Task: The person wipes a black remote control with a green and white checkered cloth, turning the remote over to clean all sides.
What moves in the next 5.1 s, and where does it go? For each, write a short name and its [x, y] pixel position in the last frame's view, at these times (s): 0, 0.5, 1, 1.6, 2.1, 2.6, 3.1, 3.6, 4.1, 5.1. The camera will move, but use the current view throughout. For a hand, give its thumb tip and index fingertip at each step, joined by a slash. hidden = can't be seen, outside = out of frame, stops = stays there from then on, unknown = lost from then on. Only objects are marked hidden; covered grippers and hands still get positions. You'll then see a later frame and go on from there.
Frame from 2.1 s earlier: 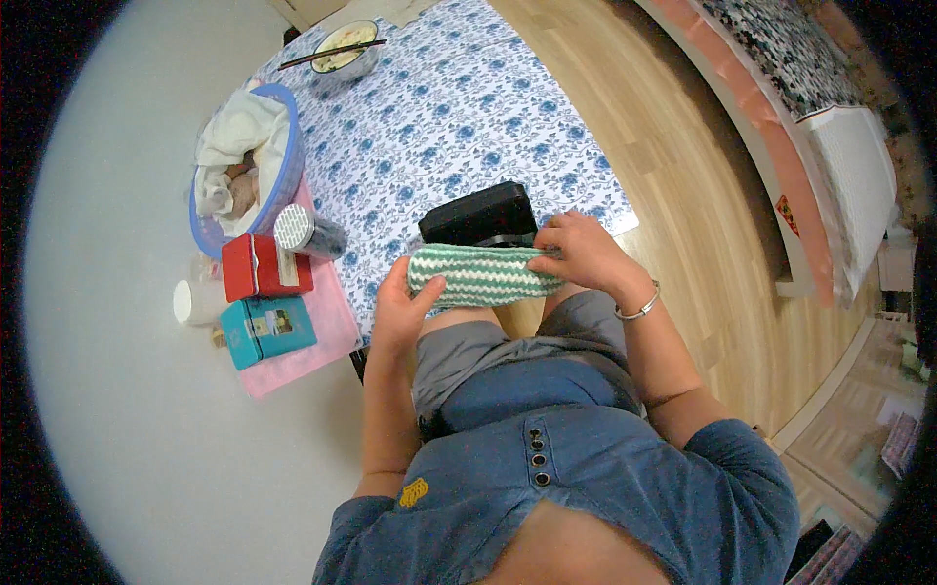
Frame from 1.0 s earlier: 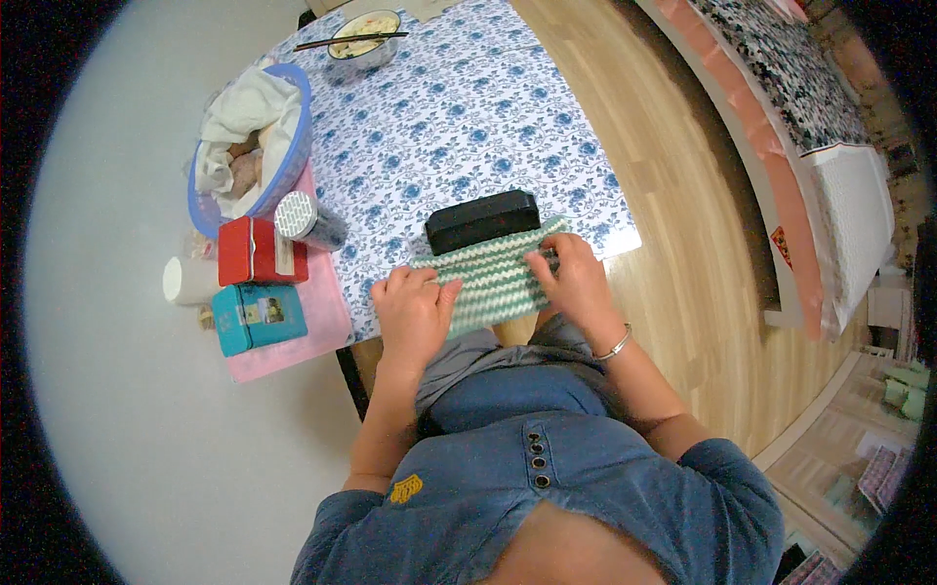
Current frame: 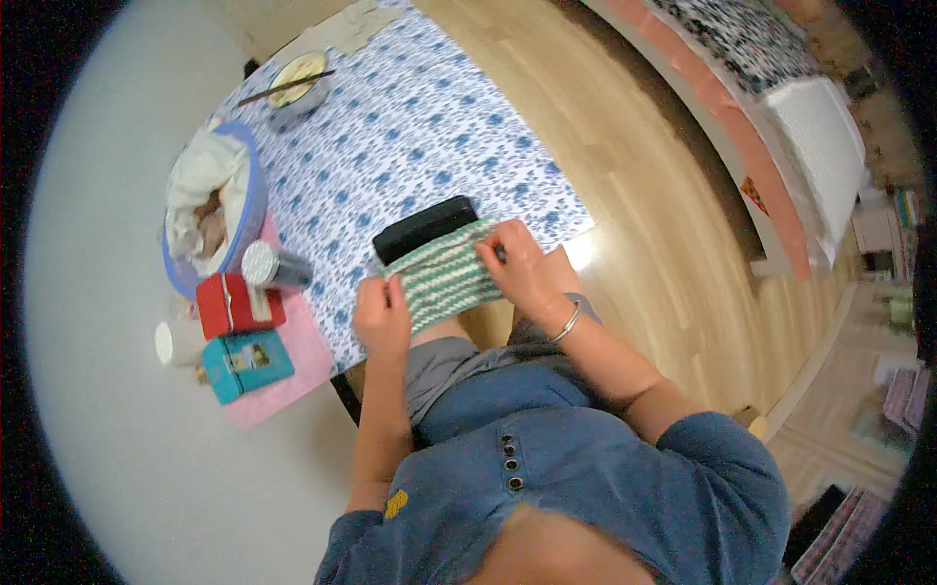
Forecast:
green and white zigzag cloth: [444, 275] [433, 234] [418, 249] [414, 245] [418, 251] [419, 227] [435, 219] [451, 220] [406, 252] [421, 233]
black remote-like device: [430, 244] [444, 257] [439, 264] [441, 264] [440, 267] [437, 266] [440, 264] [453, 264] [431, 272] [441, 270]
left hand: [400, 277]/[391, 291] [403, 231]/[389, 216] [399, 210]/[395, 231] [402, 249]/[387, 224] [406, 263]/[392, 236] [400, 239]/[396, 208] [443, 229]/[417, 226] [436, 234]/[422, 217] [364, 248]/[374, 240] [395, 245]/[385, 227]
right hand: [483, 245]/[494, 243] [431, 246]/[428, 208] [418, 267]/[428, 226] [419, 257]/[419, 221] [418, 258]/[417, 227] [416, 238]/[427, 216] [439, 211]/[443, 206] [459, 213]/[462, 200] [419, 268]/[417, 232] [434, 244]/[432, 204]

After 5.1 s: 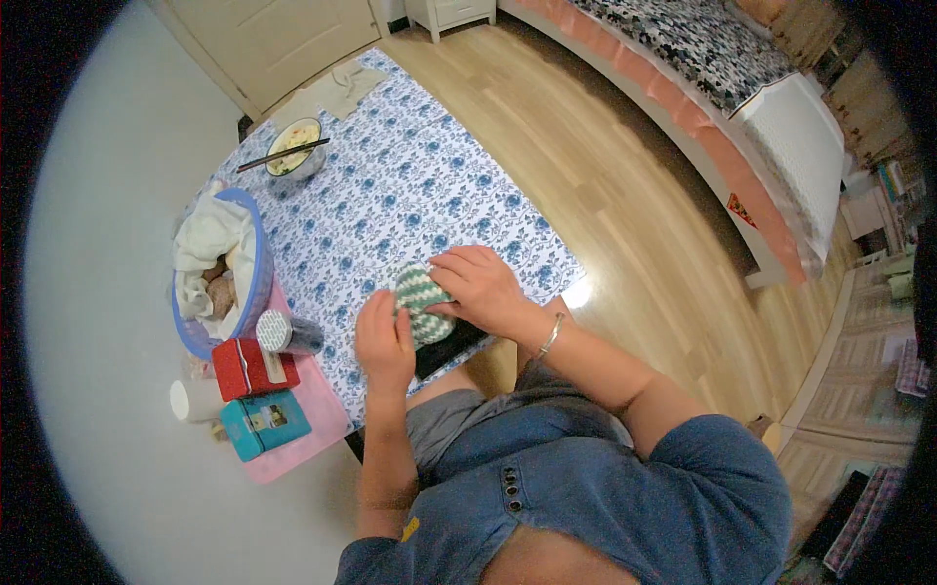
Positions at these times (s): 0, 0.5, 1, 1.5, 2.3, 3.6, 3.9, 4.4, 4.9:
green and white zigzag cloth: [423, 298] [426, 300] [420, 304] [411, 315] [403, 323] [432, 312] [422, 323] stops
left hand: [399, 310]/[389, 294] [424, 322]/[409, 301] [411, 313]/[393, 307] [405, 334]/[379, 314] [419, 355]/[407, 336] [407, 305]/[402, 303] [390, 315]/[394, 318] [380, 333]/[382, 317] [381, 330]/[380, 314]
right hand: [436, 307]/[432, 271] [434, 318]/[436, 281] [417, 294]/[437, 287] [390, 314]/[408, 307] [392, 358]/[374, 345] [422, 287]/[430, 281] [409, 290]/[423, 291] [390, 316]/[405, 315] [390, 311]/[405, 310]

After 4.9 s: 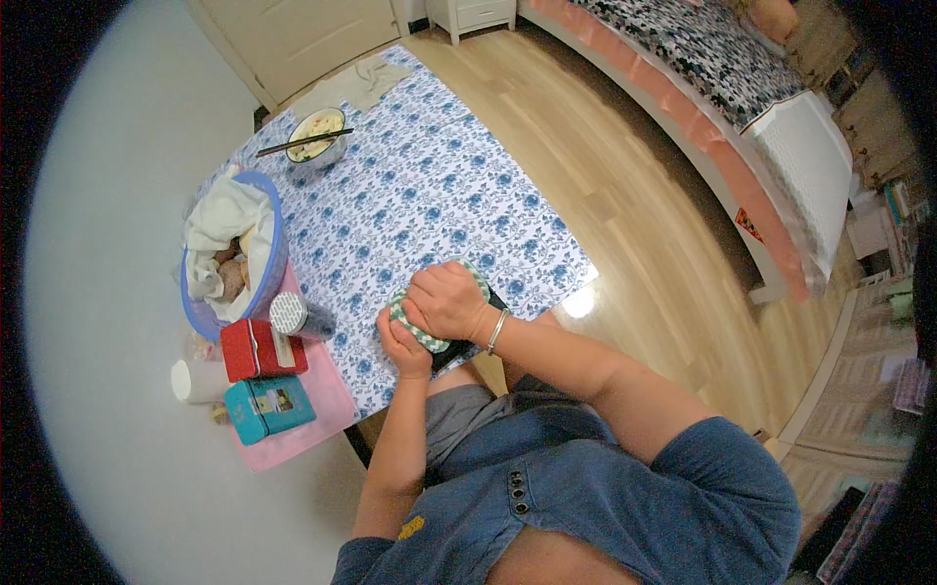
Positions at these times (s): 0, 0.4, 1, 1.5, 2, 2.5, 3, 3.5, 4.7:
green and white zigzag cloth: [435, 310] [433, 307] [431, 305] [434, 307] [440, 303] [450, 288] [472, 274] [468, 264] [469, 281]
black remote-like device: [454, 328] [451, 319] [449, 317] [451, 315] [464, 310] [485, 282] [477, 275] [479, 280] [474, 267]
left hand: [395, 321]/[395, 305] [393, 320]/[393, 304] [393, 320]/[395, 303] [395, 319]/[394, 302] [412, 326]/[403, 312] [463, 322]/[449, 299] [447, 257]/[443, 228] [450, 264]/[440, 238] [480, 308]/[460, 284]
right hand: [406, 302]/[421, 302] [408, 298]/[419, 300] [408, 297]/[417, 297] [410, 298]/[417, 297] [418, 293]/[424, 291] [446, 288]/[463, 243] [486, 272]/[489, 246] [454, 270]/[471, 231] [479, 300]/[472, 268]

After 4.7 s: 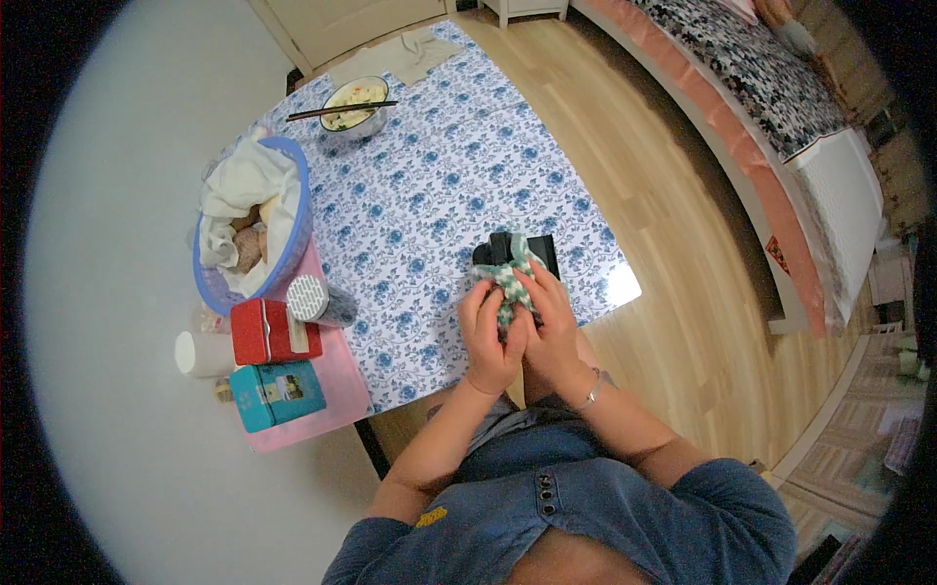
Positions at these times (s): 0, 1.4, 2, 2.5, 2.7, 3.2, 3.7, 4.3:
green and white zigzag cloth: [509, 284] [508, 276] [517, 313] [512, 273] [507, 273] [512, 290] [507, 246] [503, 244]
left hand: [518, 315]/[499, 285] [513, 322]/[489, 288] [514, 336]/[490, 317] [518, 311]/[489, 275] [518, 311]/[486, 278] [522, 324]/[492, 295] [501, 267]/[490, 242] [492, 279]/[488, 252]
right hand: [516, 305]/[515, 270] [511, 310]/[526, 266] [518, 327]/[537, 321] [519, 293]/[529, 265] [522, 293]/[527, 267] [528, 302]/[533, 291] [506, 275]/[523, 232] [500, 273]/[518, 233]

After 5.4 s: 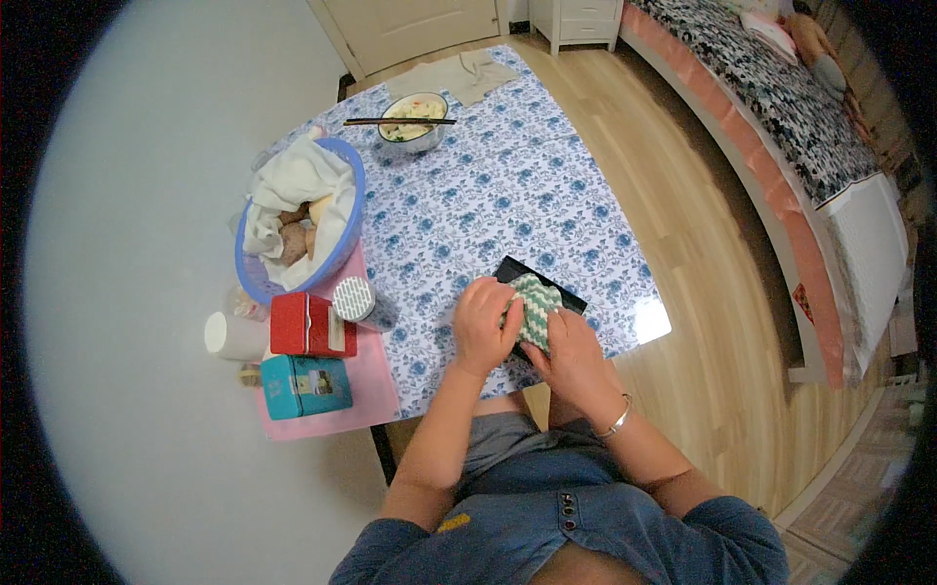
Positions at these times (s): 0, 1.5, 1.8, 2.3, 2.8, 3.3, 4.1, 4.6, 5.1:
green and white zigzag cloth: [534, 307] [497, 320] [500, 305] [526, 312] [533, 314] [531, 311] [525, 313] [498, 326] [490, 331]
black remote-like device: [533, 306] [530, 312] [532, 311] [534, 322] [530, 317] [527, 320] stops
left hand: [519, 299]/[513, 296] [464, 341]/[464, 340] [486, 330]/[471, 304] [482, 322]/[490, 304] [512, 305]/[510, 305] [496, 299]/[499, 298] [482, 325]/[489, 317] [471, 332]/[465, 310] [465, 349]/[461, 329]
right hand: [531, 346]/[549, 314] [519, 345]/[514, 304] [523, 345]/[517, 306] [554, 361]/[556, 326] [523, 349]/[542, 304] [525, 345]/[547, 310] [528, 335]/[547, 306] [493, 351]/[512, 331] [486, 355]/[476, 335]

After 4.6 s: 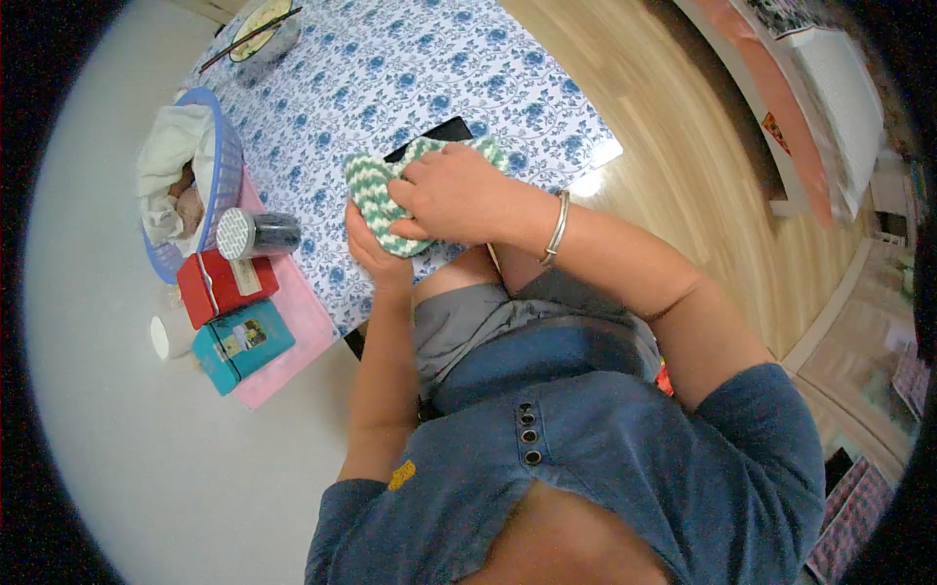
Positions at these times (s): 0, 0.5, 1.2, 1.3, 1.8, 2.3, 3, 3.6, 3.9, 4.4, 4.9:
green and white zigzag cloth: [403, 197] [387, 207] [433, 187] [433, 186] [448, 176] [443, 180] [402, 210] [387, 218] [408, 192] [402, 186] [387, 206]
black remote-like device: [432, 175] [435, 182] [423, 180] [424, 178] [422, 184] [419, 181] [425, 186] [424, 190] [427, 204] [427, 198] [424, 193]
left hand: [375, 215]/[365, 194] [382, 236]/[371, 215] [411, 216]/[398, 197] [425, 214]/[401, 189] [446, 219]/[422, 184] [450, 208]/[409, 189] [368, 225]/[380, 195] [351, 226]/[358, 215] [367, 215]/[387, 196] [373, 225]/[377, 196] [349, 214]/[360, 220]
right hand: [401, 228]/[417, 197] [393, 235]/[372, 217] [454, 227]/[441, 165] [451, 213]/[444, 156] [463, 208]/[448, 160] [461, 202]/[460, 147] [393, 228]/[416, 202] [378, 215]/[401, 201] [397, 175]/[432, 172] [374, 197]/[407, 192] [364, 188]/[398, 192]

